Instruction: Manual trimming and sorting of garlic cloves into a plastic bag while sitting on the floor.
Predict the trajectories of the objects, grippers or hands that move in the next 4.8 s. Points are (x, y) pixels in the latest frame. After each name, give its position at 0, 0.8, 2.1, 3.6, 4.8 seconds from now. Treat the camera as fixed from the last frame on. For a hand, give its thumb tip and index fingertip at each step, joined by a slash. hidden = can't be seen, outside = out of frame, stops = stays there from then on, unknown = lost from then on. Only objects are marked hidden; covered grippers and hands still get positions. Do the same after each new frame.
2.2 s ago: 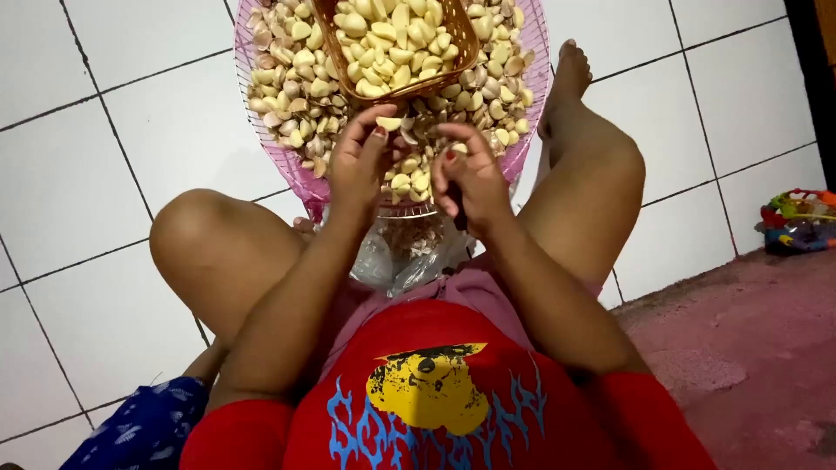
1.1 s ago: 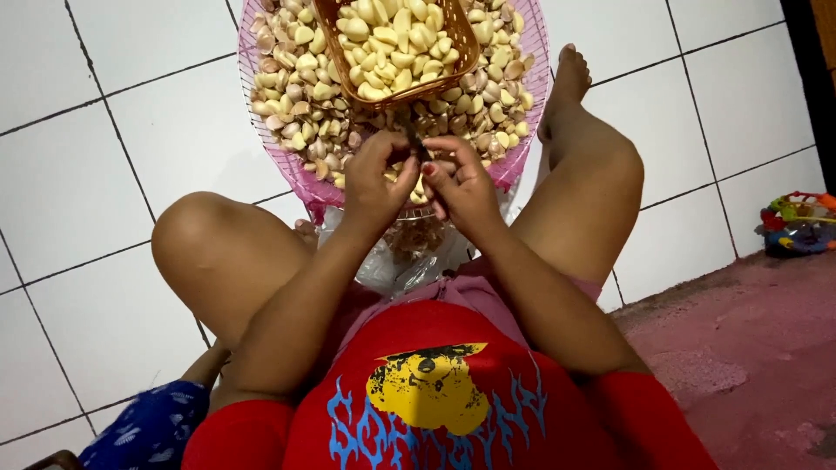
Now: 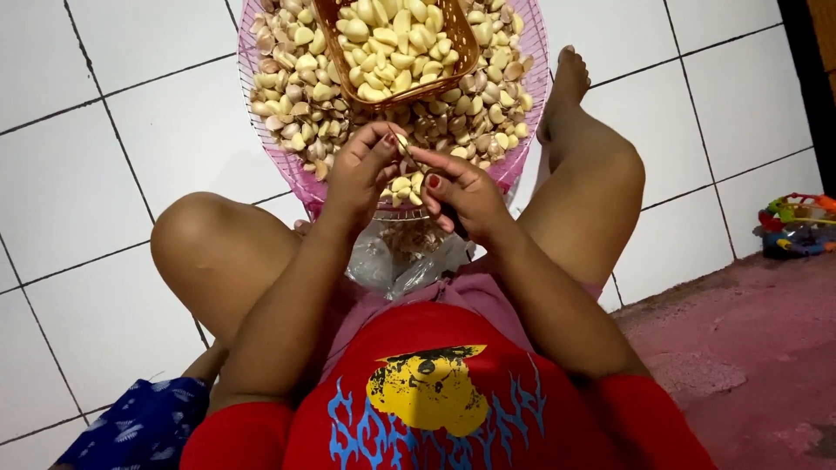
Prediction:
small black knife: (426, 176) (445, 180) (415, 251) (414, 180) (429, 172)
left hand: (388, 137)/(399, 134) (391, 173)/(390, 168) (355, 151)/(352, 152) (363, 163)/(363, 158) outside
right hand: (434, 181)/(417, 151) (455, 178)/(438, 147) (422, 261)/(395, 253) (421, 192)/(397, 160) (444, 195)/(420, 158)

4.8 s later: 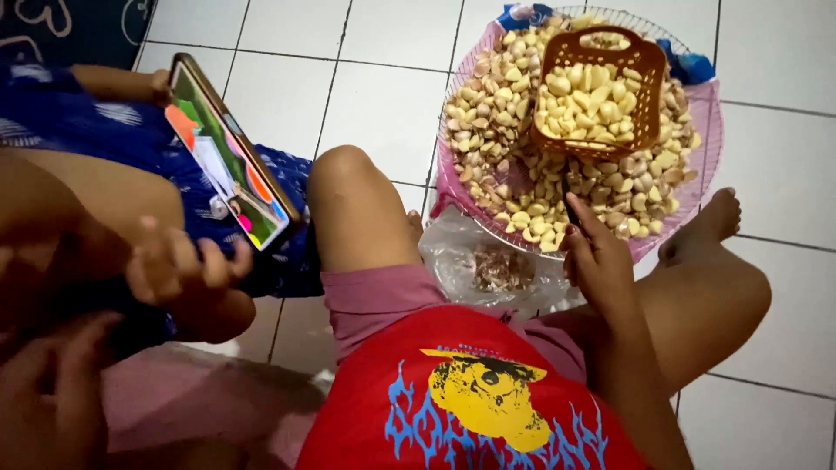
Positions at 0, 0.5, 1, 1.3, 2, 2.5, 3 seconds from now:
small black knife: (571, 209) (576, 213) (572, 211) (574, 212) (585, 207) stops
left hand: (97, 334)/(114, 311) (94, 290)/(65, 262) (20, 336)/(51, 307) (55, 306)/(39, 315) (25, 260)/outside outside outside
right hand: (574, 232)/(570, 195) (580, 234)/(574, 194) (575, 235)/(570, 196) (577, 235)/(573, 197) (585, 230)/(589, 192) stops

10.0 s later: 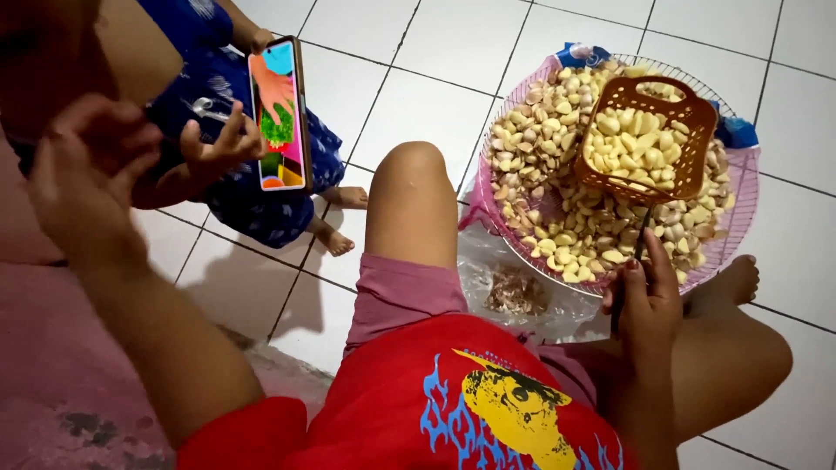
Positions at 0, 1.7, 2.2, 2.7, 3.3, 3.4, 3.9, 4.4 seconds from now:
small black knife: (639, 245) (636, 250) (634, 253) (594, 276) (551, 303) (553, 299) (627, 261) (584, 223)
right hand: (634, 267)/(652, 229) (632, 275)/(642, 244) (632, 272)/(643, 241) (620, 284)/(613, 251) (556, 317)/(543, 290) (559, 316)/(547, 288) (636, 271)/(646, 232) (586, 243)/(599, 208)

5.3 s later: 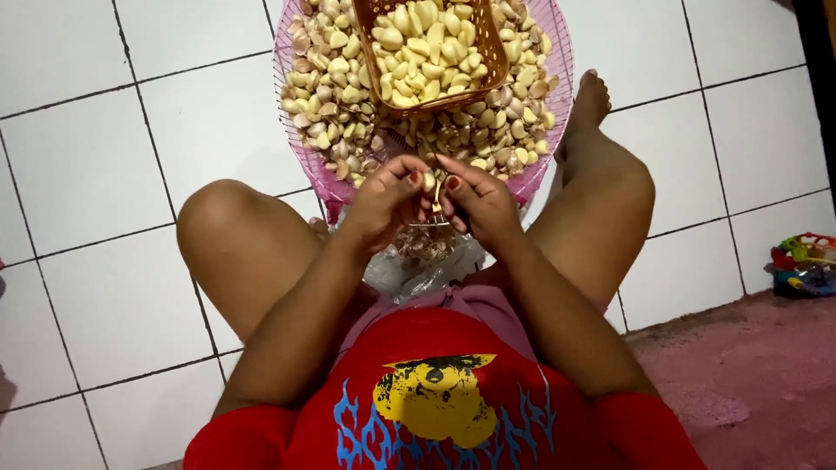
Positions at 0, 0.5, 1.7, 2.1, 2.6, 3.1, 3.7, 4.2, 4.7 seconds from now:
small black knife: (440, 180) (421, 166) (418, 173) (437, 184) (425, 221) (413, 253) hidden hidden hidden
garlic clove: (428, 180) hidden hidden (413, 161) (376, 155) hidden hidden hidden hidden
left hand: (417, 172)/(423, 167) (428, 198)/(420, 180) (408, 179)/(401, 162) (415, 175)/(410, 153) (383, 158)/(383, 145) (357, 109)/(361, 78) (388, 173)/(386, 166) (386, 167)/(377, 156) (398, 167)/(384, 149)
right hand: (457, 180)/(442, 157) (437, 182)/(427, 157) (431, 188)/(422, 159) (445, 180)/(431, 159) (445, 210)/(425, 194) (429, 259)/(413, 249) (444, 229)/(428, 221) (490, 175)/(478, 152) (482, 174)/(476, 145)

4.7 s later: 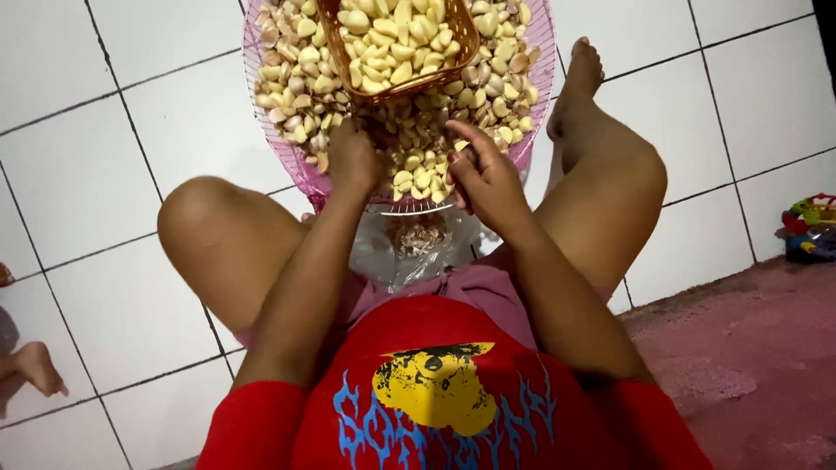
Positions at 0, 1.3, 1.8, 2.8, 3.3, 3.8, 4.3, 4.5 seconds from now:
small black knife: hidden (407, 152) (395, 164) (394, 168) (420, 153) (405, 197) (391, 241) (391, 231)
garlic clove: hidden hidden (358, 166) (385, 165) (398, 165) (381, 153) (383, 157) (379, 150)
left hand: (383, 154)/(367, 137) (401, 148)/(409, 124) (391, 156)/(395, 136) (390, 175)/(399, 144) (397, 178)/(400, 159) (386, 168)/(384, 142) (385, 169)/(379, 146) (381, 161)/(381, 139)
right hand: (458, 155)/(451, 124) (425, 172)/(415, 140) (415, 179)/(403, 153) (419, 182)/(408, 164) (435, 163)/(425, 145) (418, 205)/(399, 191) (422, 241)/(396, 233) (422, 235)/(397, 223)

